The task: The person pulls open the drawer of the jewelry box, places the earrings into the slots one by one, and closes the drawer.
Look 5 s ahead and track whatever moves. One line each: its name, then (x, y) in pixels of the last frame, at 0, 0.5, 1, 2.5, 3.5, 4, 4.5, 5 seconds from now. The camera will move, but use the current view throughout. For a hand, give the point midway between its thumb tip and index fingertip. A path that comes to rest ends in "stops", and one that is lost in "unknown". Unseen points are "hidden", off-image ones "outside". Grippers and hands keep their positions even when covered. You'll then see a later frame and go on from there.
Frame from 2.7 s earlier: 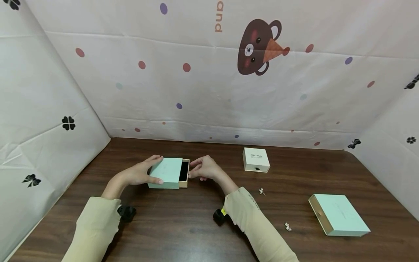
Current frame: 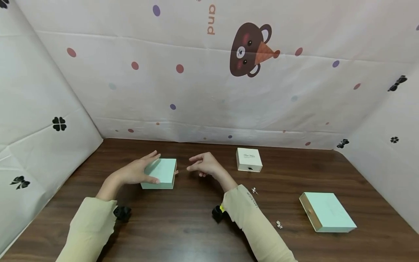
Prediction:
left hand: (161, 168) (184, 161) (209, 162) (251, 174) (251, 170) (251, 174) (251, 179) (251, 181)
right hand: (188, 165) (212, 154) (239, 149) (261, 156) (258, 156) stops

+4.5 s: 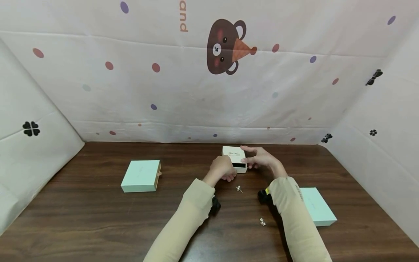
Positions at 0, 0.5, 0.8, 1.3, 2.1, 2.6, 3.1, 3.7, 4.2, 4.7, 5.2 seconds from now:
left hand: (235, 177) (235, 179) (235, 181) (236, 184) (238, 188) (240, 192) (236, 190) (238, 194) stops

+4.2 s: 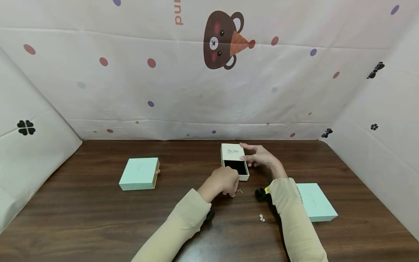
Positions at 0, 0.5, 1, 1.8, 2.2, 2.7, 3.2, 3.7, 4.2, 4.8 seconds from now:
small silver earring: hidden hidden hidden (235, 178) (235, 173) (233, 170) stops
left hand: (235, 195) (235, 194) (235, 193) (238, 182) (238, 176) (237, 171) stops

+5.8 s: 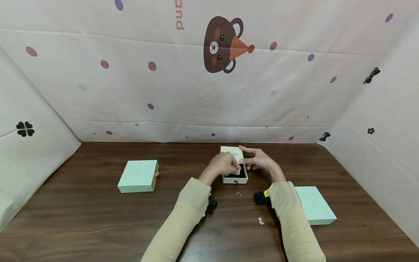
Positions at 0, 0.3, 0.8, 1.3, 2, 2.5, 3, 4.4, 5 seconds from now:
left hand: (242, 174) (243, 174) (243, 174) (242, 173) (245, 174) (246, 181) (243, 189) (243, 200) (241, 201)

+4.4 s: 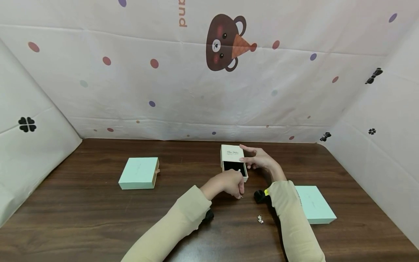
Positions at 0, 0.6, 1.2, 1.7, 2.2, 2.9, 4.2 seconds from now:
small silver earring: (241, 196) (239, 198) (238, 192) (236, 187) (235, 183) (235, 181) (234, 170)
left hand: (243, 198) (242, 199) (240, 195) (239, 193) (238, 189) (237, 185) (238, 170)

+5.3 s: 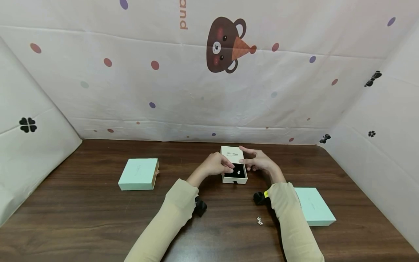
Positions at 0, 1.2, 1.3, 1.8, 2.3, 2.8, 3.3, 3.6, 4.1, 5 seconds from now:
left hand: (235, 171) (235, 174) (235, 174) (234, 175) (234, 174) (233, 174) (229, 169) (227, 174) (226, 177) (226, 173)

